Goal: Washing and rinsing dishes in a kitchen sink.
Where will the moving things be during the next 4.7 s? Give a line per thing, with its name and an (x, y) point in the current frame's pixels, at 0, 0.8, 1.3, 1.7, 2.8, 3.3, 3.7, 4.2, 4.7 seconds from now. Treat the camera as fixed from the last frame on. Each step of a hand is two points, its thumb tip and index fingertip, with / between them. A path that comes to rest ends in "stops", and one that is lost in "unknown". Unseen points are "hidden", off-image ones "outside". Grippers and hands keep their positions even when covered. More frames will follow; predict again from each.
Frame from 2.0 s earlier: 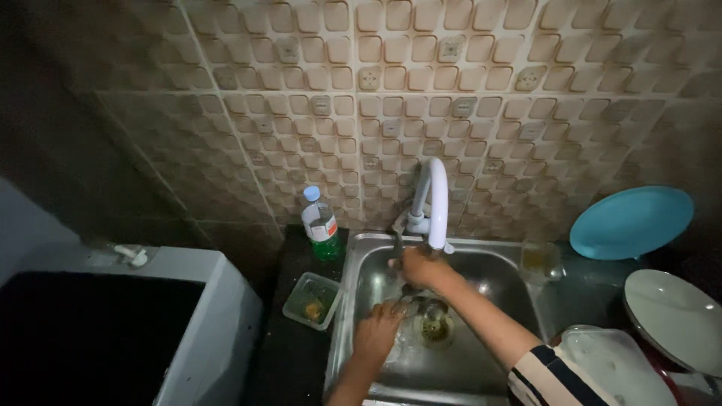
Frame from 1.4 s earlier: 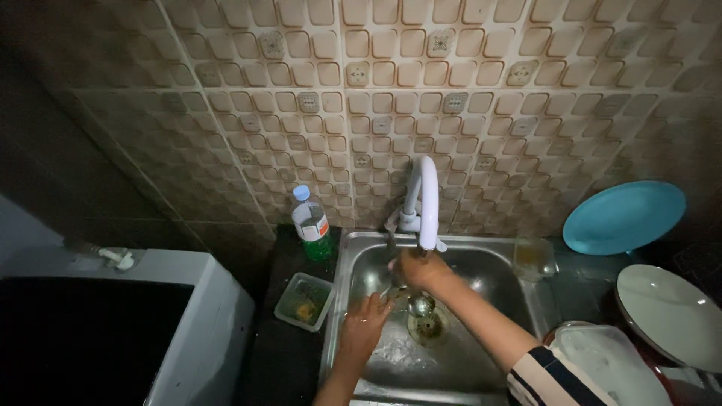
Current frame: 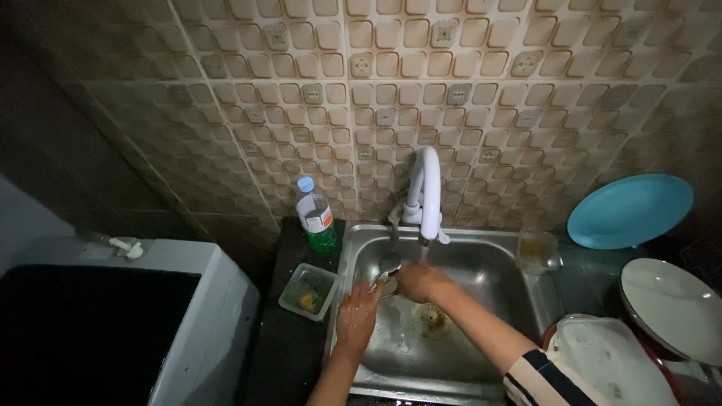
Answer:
bunch of metal spoons: (385, 277) (413, 300) (414, 309) (406, 307) (372, 328) (386, 324) (399, 321) (415, 317) (419, 309)
green scouring sponge: (309, 291) (309, 291) (309, 291) (309, 291) (309, 291) (313, 286) (358, 258) (415, 288) (427, 281)
left hand: (367, 300)/(377, 279) (384, 314)/(397, 297) (410, 312)/(414, 310) (417, 310)/(416, 295) (364, 379)/(365, 358) unknown
right hand: (397, 288)/(398, 278) (408, 274)/(413, 265) (415, 280)/(420, 274) (408, 276)/(411, 273) (375, 267)/(367, 255) (319, 297)/(320, 296) (372, 262)/(366, 245) (427, 293)/(418, 277) (434, 280)/(428, 259)

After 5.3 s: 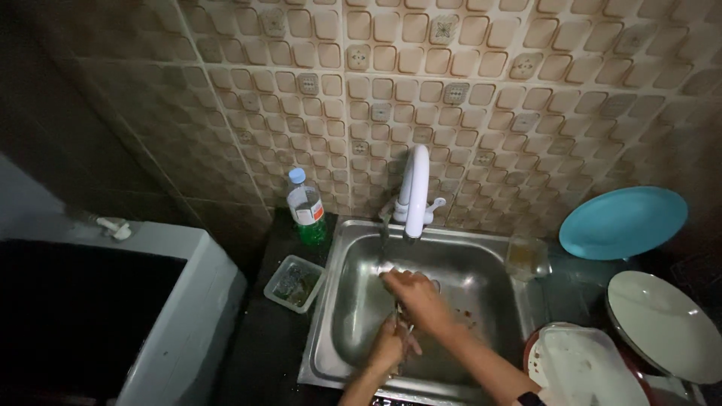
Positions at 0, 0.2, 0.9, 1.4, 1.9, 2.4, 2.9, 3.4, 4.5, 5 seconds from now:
bunch of metal spoons: (402, 317) (406, 311) (407, 307) (402, 312) (399, 298) (390, 294) (394, 300) (401, 313) (412, 320) (406, 308)
green scouring sponge: (395, 286) (418, 272) (416, 276) (398, 285) (446, 252) (414, 285) (415, 286) (398, 291) (421, 309) (451, 300)
left hand: (406, 321)/(412, 321) (409, 327)/(414, 327) (408, 321)/(412, 317) (411, 322)/(415, 311) (401, 317)/(406, 311) (393, 310)/(391, 298) (394, 313)/(399, 308) (401, 314)/(405, 310) (379, 319)/(394, 310) (370, 317)/(389, 306)
right hand: (411, 293)/(392, 267) (424, 273)/(409, 249) (428, 282)/(422, 258) (412, 290)/(399, 263) (445, 255)/(451, 233) (417, 289)/(427, 261) (419, 292)/(428, 259) (415, 291)/(408, 255) (429, 304)/(420, 295) (457, 301)/(440, 291)

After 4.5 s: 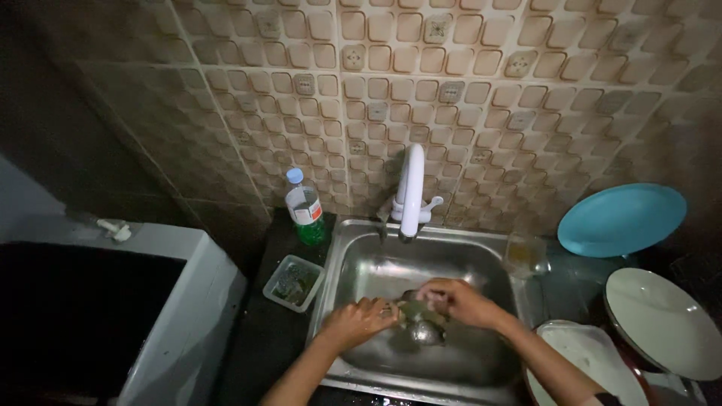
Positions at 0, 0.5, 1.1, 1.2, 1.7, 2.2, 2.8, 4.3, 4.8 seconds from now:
bunch of metal spoons: (412, 319) (406, 307) (401, 312) (407, 328) (390, 318) (378, 310) (338, 326) (395, 319) (395, 296)
green scouring sponge: (421, 308) (452, 299) (430, 296) (406, 306) (414, 306) (391, 302) (318, 281) (293, 287) (293, 287)
left hand: (379, 318)/(394, 309) (369, 316)/(388, 306) (365, 322)/(384, 306) (376, 325)/(394, 311) (357, 326)/(374, 311) (353, 325)/(362, 310) (325, 363)/(330, 339) (400, 307)/(406, 304) (391, 310)/(394, 302)
right hand: (429, 303)/(420, 294) (457, 300)/(440, 290) (444, 299)/(431, 283) (425, 297)/(415, 283) (420, 306)/(406, 304) (410, 303)/(394, 289) (335, 276)/(321, 267) (389, 288)/(399, 286) (380, 269)/(394, 272)

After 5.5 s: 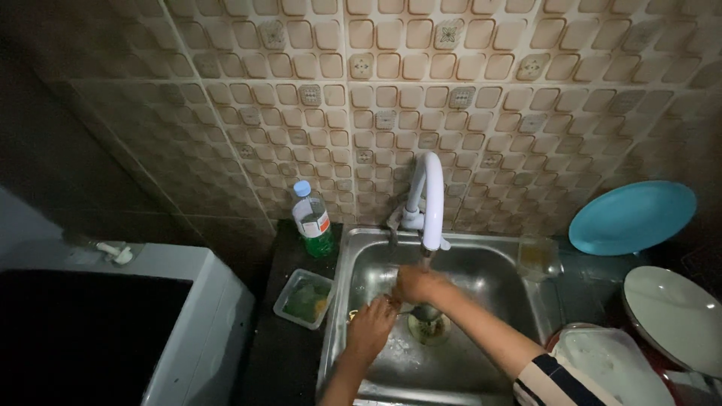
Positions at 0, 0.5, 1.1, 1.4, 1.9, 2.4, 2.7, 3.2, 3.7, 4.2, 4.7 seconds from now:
bunch of metal spoons: (411, 310) (407, 305) (401, 315) (408, 315) (413, 330) (400, 331) (402, 322) (483, 325) outside outside outside
white faucet handle: (446, 244) (446, 244) (446, 244) (446, 244) (446, 244) (448, 204) (452, 212) stops
left hand: (386, 319)/(391, 305) (376, 316)/(389, 292) (401, 327)/(401, 321) (412, 326)/(415, 328) (417, 325)/(425, 334) (390, 342)/(386, 337) (396, 346)/(391, 351) (478, 333)/(483, 337) outside outside outside
right hand: (395, 294)/(405, 291) (403, 280)/(412, 280) (393, 297)/(397, 294) (419, 280)/(424, 284) (424, 291)/(429, 287) (454, 203)/(445, 213) (441, 305)/(445, 306) (472, 317)/(470, 325) outside outside outside

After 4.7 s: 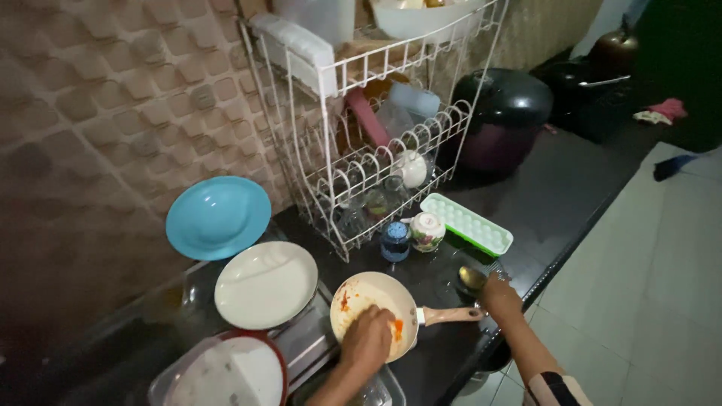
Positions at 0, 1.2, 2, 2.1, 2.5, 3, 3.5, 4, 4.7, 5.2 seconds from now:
bunch of metal spoons: (478, 285) (451, 327) hidden hidden hidden hidden hidden hidden hidden hidden
white faucet handle: outside outside outside outside outside outside outside (12, 344) (50, 365) (50, 365)
steel spoon: hidden hidden (139, 401) (144, 403) (161, 395) (156, 395) outside outside outside outside
steel spoon: hidden hidden hidden hidden hidden (277, 316) (111, 387) outside outside outside
left hand: (384, 327)/(389, 322) outside outside/(174, 405) outside outside/(186, 403) (161, 398)/(181, 391) outside/(105, 403) outside outside outside
right hand: (485, 288)/(491, 279) outside outside (186, 383)/(201, 377) (259, 316)/(266, 311) (268, 302)/(280, 299) outside (52, 354)/(55, 331) outside outside

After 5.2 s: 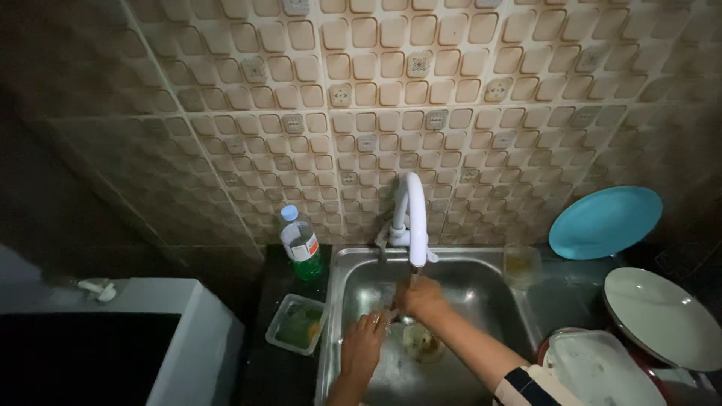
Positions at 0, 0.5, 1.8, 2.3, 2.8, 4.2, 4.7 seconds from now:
green scouring sponge: (294, 326) (294, 326) (294, 326) (302, 321) (337, 293) (434, 299) (458, 277)
white faucet handle: (432, 256) (432, 256) (445, 224) (432, 224) stops
steel spoon: (389, 315) (389, 328) (382, 348) (374, 347) (365, 345) (425, 326) (427, 314)
steel spoon: (393, 317) (393, 329) (387, 352) (378, 350) (370, 349) (432, 328) (434, 313)
left hand: (375, 334)/(378, 315) (391, 327)/(390, 324) (379, 385)/(380, 381) unknown
right hand: (401, 301)/(407, 299) (374, 301)/(390, 301) (444, 224)/(438, 232) (319, 333)/(316, 329) (355, 301)/(347, 281) (447, 313)/(436, 291) (465, 280)/(459, 267)

